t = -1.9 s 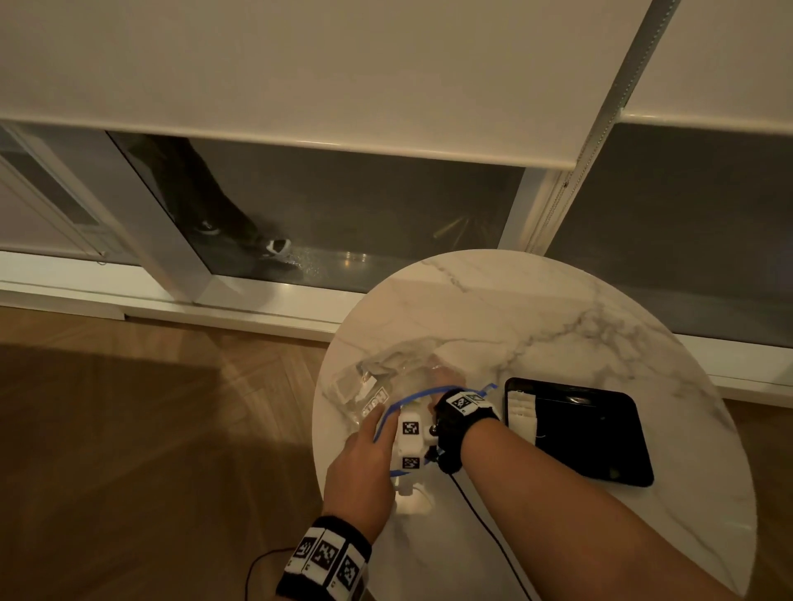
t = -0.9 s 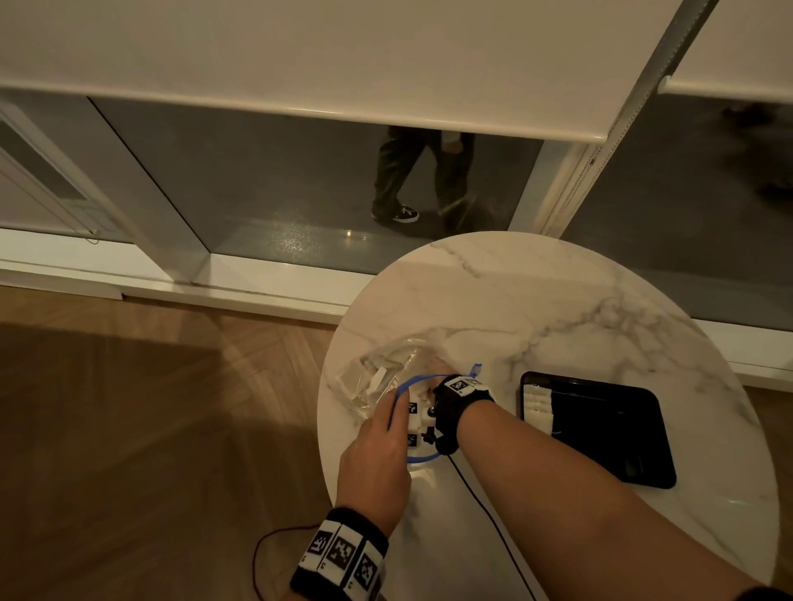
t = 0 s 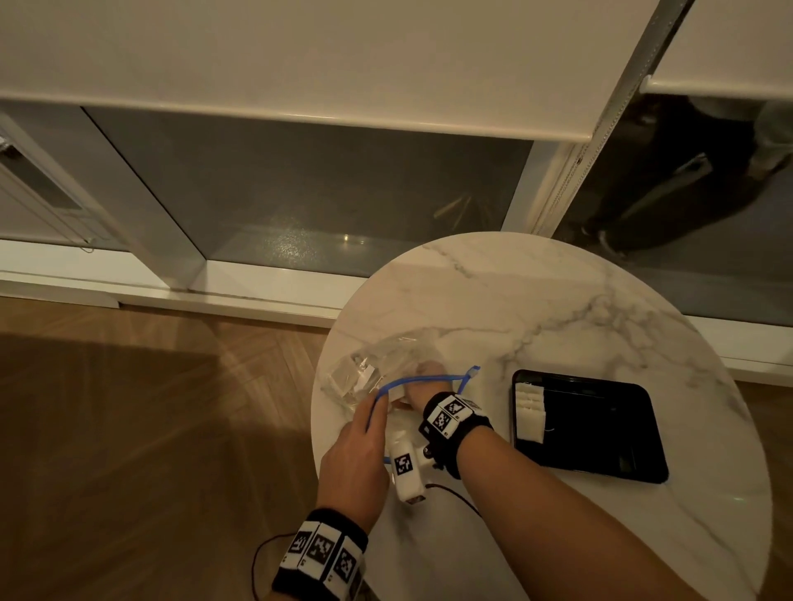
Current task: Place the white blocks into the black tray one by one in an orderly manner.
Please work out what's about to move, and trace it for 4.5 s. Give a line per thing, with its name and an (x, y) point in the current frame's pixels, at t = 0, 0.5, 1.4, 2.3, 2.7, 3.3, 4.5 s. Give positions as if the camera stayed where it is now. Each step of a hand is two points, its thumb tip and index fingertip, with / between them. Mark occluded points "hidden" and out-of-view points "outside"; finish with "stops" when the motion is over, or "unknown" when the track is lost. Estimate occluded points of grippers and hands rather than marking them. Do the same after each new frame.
clear zip bag with blue seal: (382, 377) (384, 385) (399, 395) stops
bunch of white sachets: hidden (417, 426) (489, 468) (512, 539) (483, 520) (431, 494) (472, 505)
white sachet: hidden hidden hidden hidden hidden (501, 497) (556, 483)
left hand: (380, 461)/(383, 393) (373, 465)/(385, 400) (420, 468)/(445, 505) (517, 520)/(518, 506) (495, 519)/(494, 500) (442, 495)/(443, 472) (485, 507)/(482, 482)
right hand: (402, 381)/(404, 381) (417, 417)/(419, 419) (487, 454)/(499, 459) (518, 524)/(513, 521) (493, 505)/(488, 498) (496, 510)/(499, 481) (560, 475)/(565, 472)

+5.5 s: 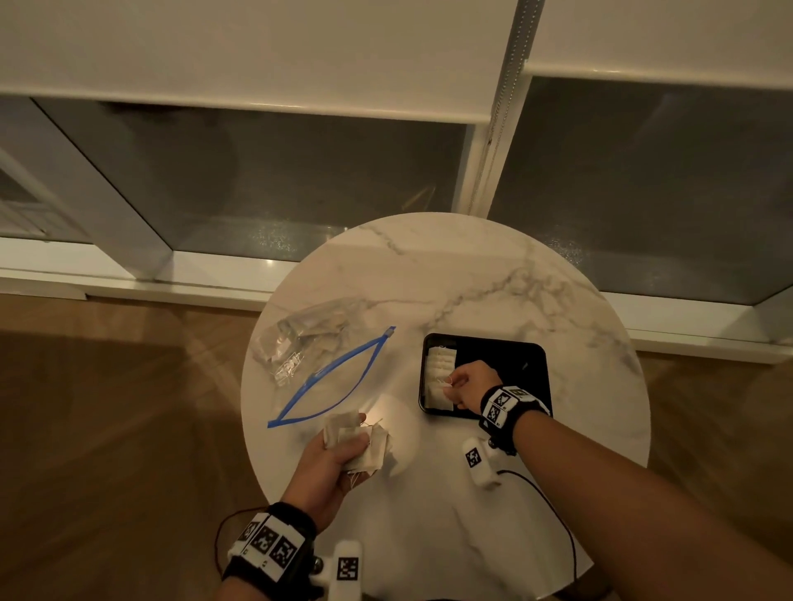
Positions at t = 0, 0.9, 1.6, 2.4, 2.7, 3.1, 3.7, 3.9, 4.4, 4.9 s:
bunch of white sachets: (356, 442) (352, 439) (368, 431) (389, 403) (386, 403) (366, 403) (365, 408) (363, 407) (356, 412) (353, 411)
white sachet: hidden hidden hidden (429, 404) (430, 406) (438, 396) (453, 377) (446, 387) (437, 394) (438, 396)
left hand: (367, 438)/(366, 420) (361, 435)/(362, 418) (378, 427)/(379, 411) (395, 411)/(393, 388) (395, 416)/(394, 394) (374, 411)/(371, 388) (373, 415)/(370, 391) (370, 412)/(366, 390) (366, 419)/(360, 397) (363, 416)/(358, 396)
right hand: (443, 395)/(445, 389) (449, 389)/(453, 387) (452, 375)/(458, 369) (440, 402)/(436, 391) (421, 405)/(418, 393) (443, 400)/(446, 384) (460, 381)/(458, 372) (456, 389)/(451, 383) (443, 397)/(444, 384) (441, 398)/(441, 384)

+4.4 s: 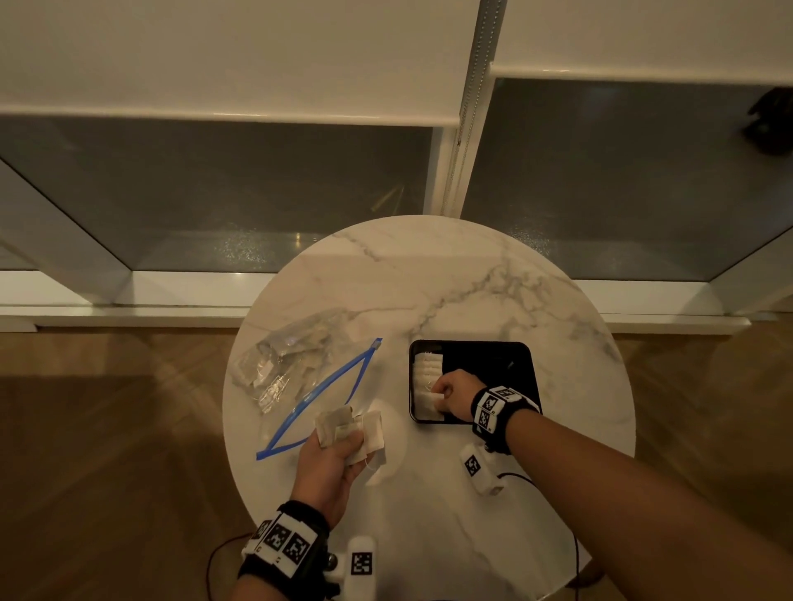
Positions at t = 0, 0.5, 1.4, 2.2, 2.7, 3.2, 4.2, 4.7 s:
bunch of white sachets: (349, 431) (347, 431) (350, 433) (350, 432) (351, 429) (382, 429) (374, 431) (386, 424)
left hand: (360, 438)/(352, 415) (357, 435)/(350, 414) (359, 438)/(353, 416) (360, 437)/(353, 415) (360, 435)/(352, 412) (389, 435)/(386, 416) (380, 436)/(377, 419) (393, 433)/(389, 417)
right hand: (435, 404)/(435, 390) (433, 405)/(432, 390) (434, 403)/(433, 393) (432, 398)/(428, 396) (426, 403)/(433, 391) (439, 406)/(443, 404) (424, 396)/(418, 393) (443, 389)/(447, 383)

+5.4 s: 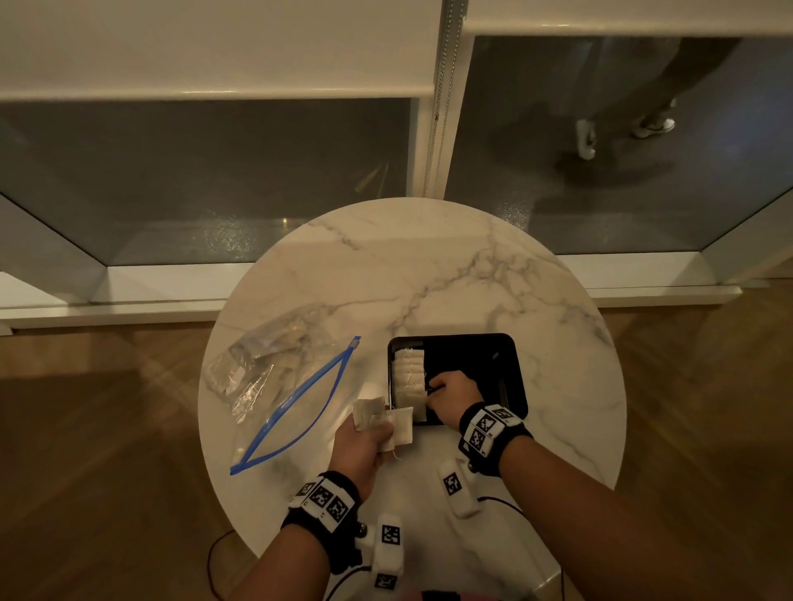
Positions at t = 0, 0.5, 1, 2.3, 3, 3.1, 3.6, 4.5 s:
bunch of white sachets: (383, 423) (384, 418) (380, 421) (361, 433) (367, 433) (369, 432) (377, 428) (373, 423)
left hand: (388, 432)/(382, 415) (391, 428)/(386, 410) (386, 431)/(383, 412) (370, 439)/(364, 420) (374, 441)/(372, 421) (376, 441)/(374, 421) (383, 436)/(378, 415) (380, 431)/(375, 410)
right hand: (432, 397)/(429, 384) (429, 393)/(427, 386) (436, 394)/(432, 384) (432, 388)/(430, 385) (421, 409)/(426, 402) (421, 405)/(425, 401) (421, 403)/(430, 400) (430, 388)/(437, 378)

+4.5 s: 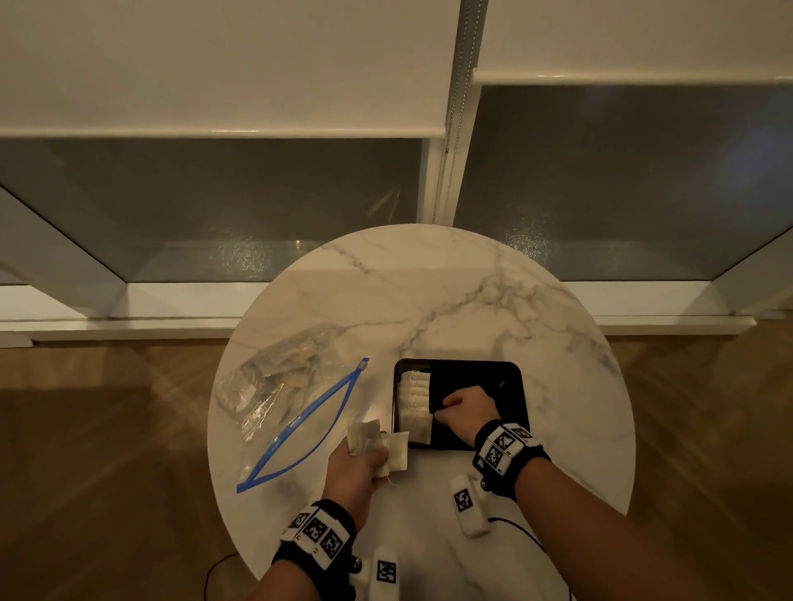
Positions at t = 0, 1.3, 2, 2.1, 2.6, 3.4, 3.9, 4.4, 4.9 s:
bunch of white sachets: (378, 446) (327, 387) (326, 412) (326, 415) (333, 431) (343, 420) (352, 414) (384, 413) (397, 418)
white sachet: hidden (432, 362) (450, 378) (447, 380) (448, 387) (446, 386) (445, 388) (444, 383) (443, 378)
left hand: (385, 455)/(381, 433) (350, 388)/(347, 370) (350, 414)/(349, 398) (349, 415)/(345, 398) (354, 432)/(349, 411) (364, 422)/(360, 402) (375, 414)/(369, 396) (410, 412)/(412, 393) (410, 424)/(425, 409)
right hand: (435, 413)/(442, 403) (455, 361)/(460, 359) (464, 388)/(458, 385) (459, 390)/(456, 393) (464, 392)/(464, 396) (460, 388)/(456, 387) (459, 384)/(458, 386) (406, 415)/(408, 411) (417, 436)/(427, 428)

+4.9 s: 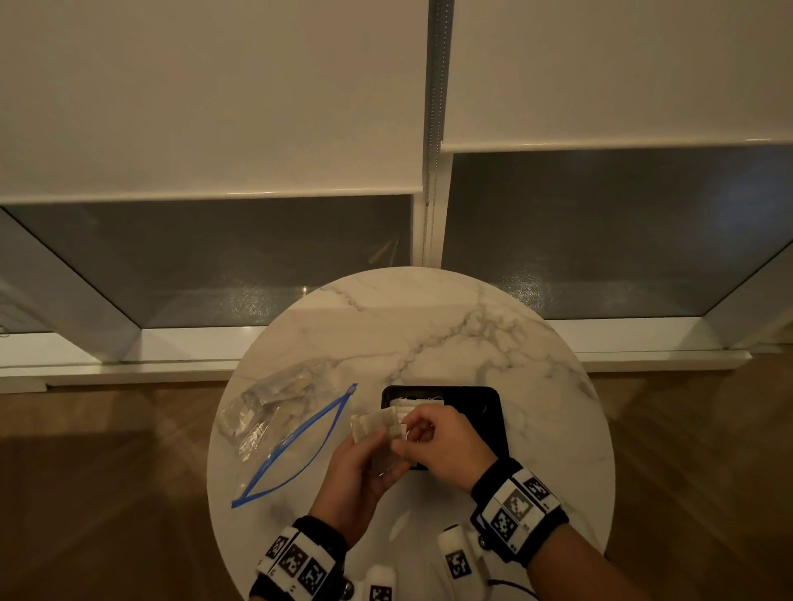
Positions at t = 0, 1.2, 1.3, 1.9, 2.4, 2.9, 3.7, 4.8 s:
bunch of white sachets: (375, 429) (327, 433) (324, 433) (316, 440) (324, 443) (349, 438) (352, 427) (357, 421)
white sachet: (401, 424) (376, 425) (391, 413) (431, 420) (429, 417) (427, 416) stops
left hand: (386, 432)/(401, 422) (338, 426)/(350, 419) (333, 427)/(343, 423) (324, 429)/(334, 427) (332, 431)/(340, 428) (356, 428)/(361, 425) (363, 421)/(367, 421) (368, 416)/(370, 412)
right hand: (392, 444)/(400, 435) (389, 411)/(382, 405) (405, 402)/(401, 403) (435, 409)/(432, 415) (433, 413)/(441, 405) (438, 413)/(451, 404) (439, 426)/(440, 429) (416, 443)/(411, 435)

